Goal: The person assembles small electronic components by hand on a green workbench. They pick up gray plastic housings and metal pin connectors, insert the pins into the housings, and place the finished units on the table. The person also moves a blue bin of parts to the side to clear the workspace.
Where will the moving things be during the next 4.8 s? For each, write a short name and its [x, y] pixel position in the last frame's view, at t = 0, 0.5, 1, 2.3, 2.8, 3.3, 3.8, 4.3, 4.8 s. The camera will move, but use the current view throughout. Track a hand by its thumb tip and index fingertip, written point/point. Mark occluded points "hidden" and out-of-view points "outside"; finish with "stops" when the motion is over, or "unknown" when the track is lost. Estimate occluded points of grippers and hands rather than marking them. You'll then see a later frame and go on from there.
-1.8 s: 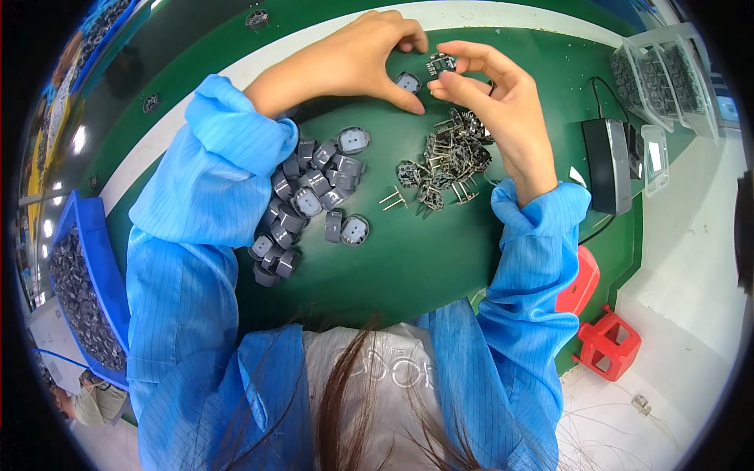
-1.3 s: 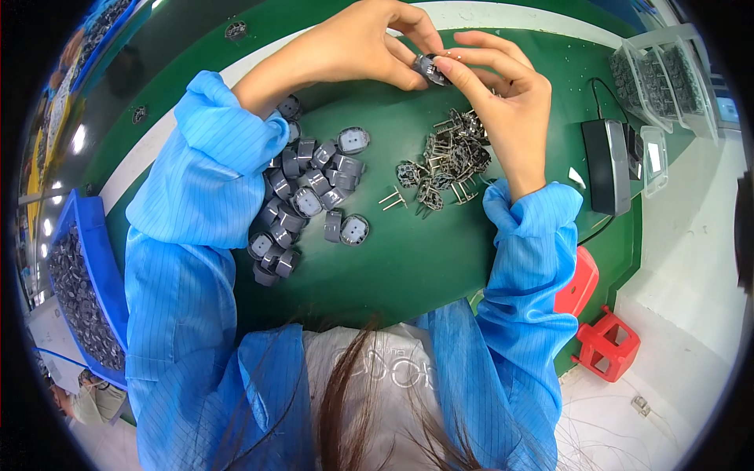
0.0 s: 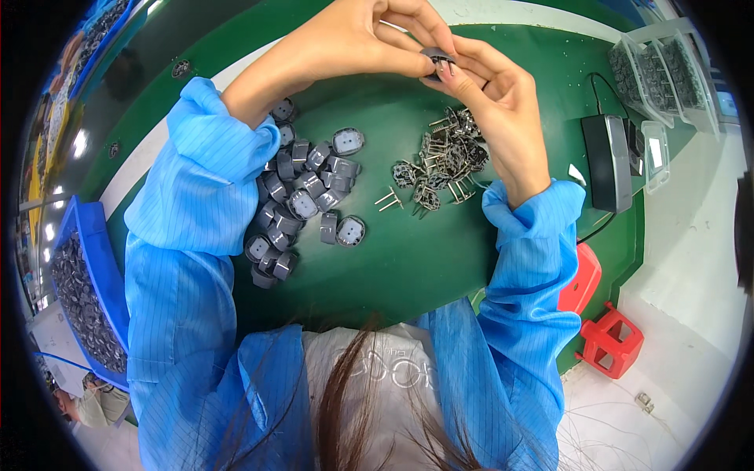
gray plastic housing: [437, 57] [328, 3] [133, 129] stops
metal pin connector: [442, 65] [329, 4] hidden hidden hidden hidden hidden hidden hidden
gray plastic housing: [346, 141] [346, 141] [370, 140] [428, 71] [428, 72] [429, 78] [436, 78] [439, 80] [443, 57]
metal pin connector: hidden hidden [461, 63] [439, 71] [438, 73] [438, 79] [443, 77] [439, 74] [448, 66]
left hand: [423, 70]/[438, 53] [319, 1]/outside [346, 139]/[381, 128] [422, 87]/[430, 64] [419, 91]/[427, 70] [423, 96]/[428, 72] [432, 102]/[433, 75] [428, 82]/[437, 62] [433, 67]/[444, 50]
right hand: [439, 65]/[433, 34] [444, 109]/[452, 86] [459, 72]/[444, 54] [447, 60]/[454, 46] [448, 61]/[452, 50] [449, 69]/[452, 55] [451, 68]/[456, 56] [448, 65]/[446, 41] [451, 59]/[438, 37]

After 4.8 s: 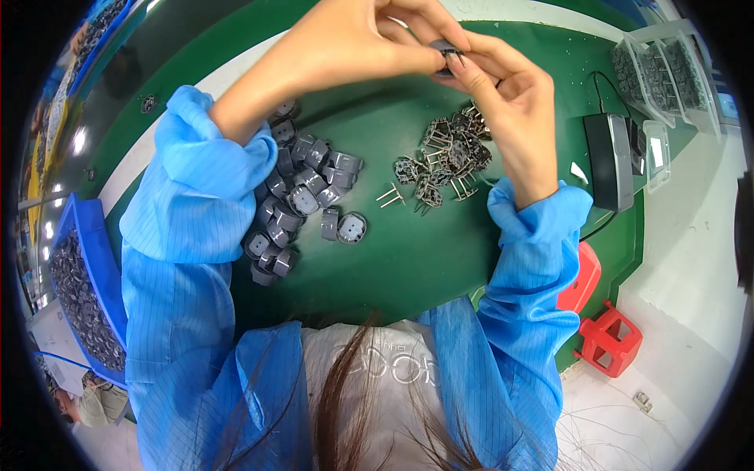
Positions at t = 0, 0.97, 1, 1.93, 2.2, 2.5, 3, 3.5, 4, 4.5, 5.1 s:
gray plastic housing: [444, 52] [450, 42] [449, 41] [446, 66] [441, 73] [451, 59] [449, 46] [284, 18] [258, 35] stops
metal pin connector: [449, 61] [449, 54] [447, 53] [455, 68] [452, 74] [458, 62] [449, 46] [284, 18] [258, 35] stops
metal pin connector: hidden hidden hidden hidden hidden hidden hidden [503, 82] [482, 58] [485, 57] [517, 62]
left hand: [433, 62]/[445, 46] [431, 53]/[452, 34] [429, 52]/[449, 32] [432, 84]/[466, 51] [430, 91]/[457, 62] [438, 81]/[470, 46] [428, 64]/[443, 34] [271, 27]/outside [323, 183]/[333, 98] [417, 78]/[439, 80] [417, 107]/[448, 96]
right hand: [451, 55]/[439, 33] [458, 54]/[463, 42] [457, 53]/[461, 41] [444, 66]/[438, 51] [439, 73]/[436, 58] [453, 75]/[445, 43] [454, 71]/[453, 35] [506, 63]/[511, 54] [479, 55]/[478, 39] [478, 59]/[477, 42] [522, 64]/[508, 41]

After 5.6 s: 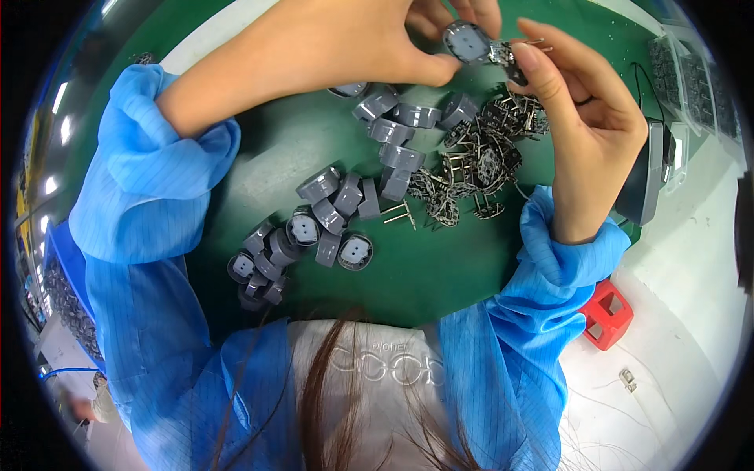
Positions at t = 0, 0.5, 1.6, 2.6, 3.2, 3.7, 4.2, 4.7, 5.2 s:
gray plastic housing: [467, 42] [477, 65] [485, 85] hidden hidden hidden hidden outside outside
metal pin connector: [510, 59] [490, 72] [494, 88] hidden hidden hidden hidden hidden hidden
gray plastic housing: hidden hidden hidden [404, 64] [404, 64] [423, 55] [440, 49] [454, 67] [446, 70]
metal pin connector: [503, 55] [503, 55] [503, 55] [503, 55] [505, 67] [477, 70] [496, 74] [506, 52] [455, 69]
left hand: [457, 77]/[481, 42] [466, 97]/[487, 56] [469, 118]/[491, 75] outside [421, 81]/[423, 45] [412, 77]/[449, 42] [410, 69]/[424, 33] [428, 92]/[455, 53] [423, 98]/[443, 59]
right hand: [521, 57]/[525, 39] [508, 69]/[515, 53] [521, 76]/[525, 59] [488, 22]/outside [497, 66]/[518, 45] [474, 23]/[497, 9] [486, 76]/[479, 52] [473, 43]/[466, 9] [475, 63]/[473, 42]

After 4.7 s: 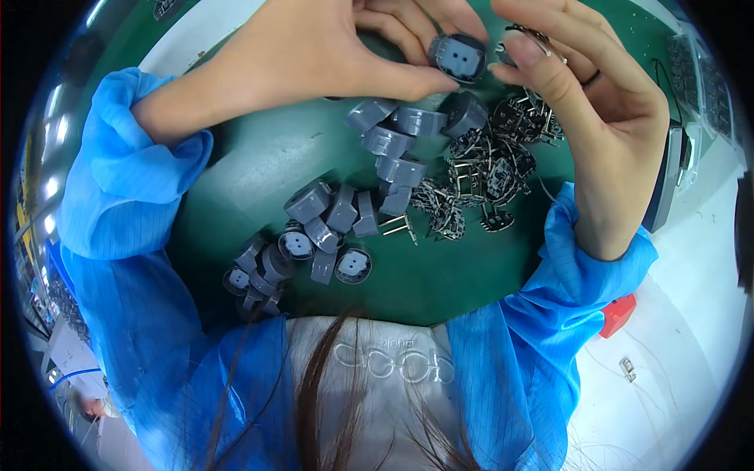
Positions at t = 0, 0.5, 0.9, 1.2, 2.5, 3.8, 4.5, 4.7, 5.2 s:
gray plastic housing: [458, 58] [448, 61] [447, 66] [440, 64] hidden hidden hidden hidden hidden
metal pin connector: [524, 47] [459, 62] [458, 66] [448, 65] hidden hidden hidden hidden hidden
gray plastic housing: [331, 75] [331, 75] [331, 75] [331, 75] [331, 75] [473, 79] [475, 76] [492, 47] [509, 20]
metal pin connector: hidden hidden hidden hidden [459, 154] [485, 78] [471, 82] [486, 59] [502, 29]
left hand: [428, 88]/[459, 40] [422, 95]/[444, 48] [420, 98]/[441, 52] [412, 101]/[437, 57] [373, 0]/outside [434, 117]/[469, 62] [442, 111]/[459, 65] [440, 85]/[466, 48] [475, 9]/outside
right hand: [483, 33]/outside [483, 53]/[481, 29] [482, 57]/[478, 35] [471, 50]/[470, 34] [479, 186]/[479, 133] [510, 76]/[514, 48] [495, 73]/[502, 57] [498, 63]/[504, 42] [516, 31]/outside

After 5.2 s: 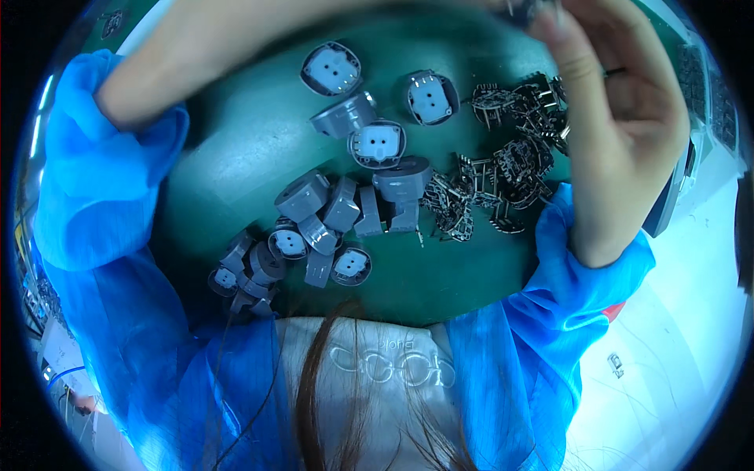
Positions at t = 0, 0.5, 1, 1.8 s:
metal pin connector: [491, 104] [497, 100] [559, 76] [569, 67]
gray plastic housing: [431, 98] [431, 98] [436, 60] [443, 132]
gray plastic housing: [377, 144] [377, 144] [377, 144] [394, 158]
left hand: outside outside [430, 103]/[482, 52] [391, 149]/[492, 114]
right hand: [547, 17]/outside [522, 102]/[515, 62] [533, 91]/[527, 46] [570, 61]/[571, 20]

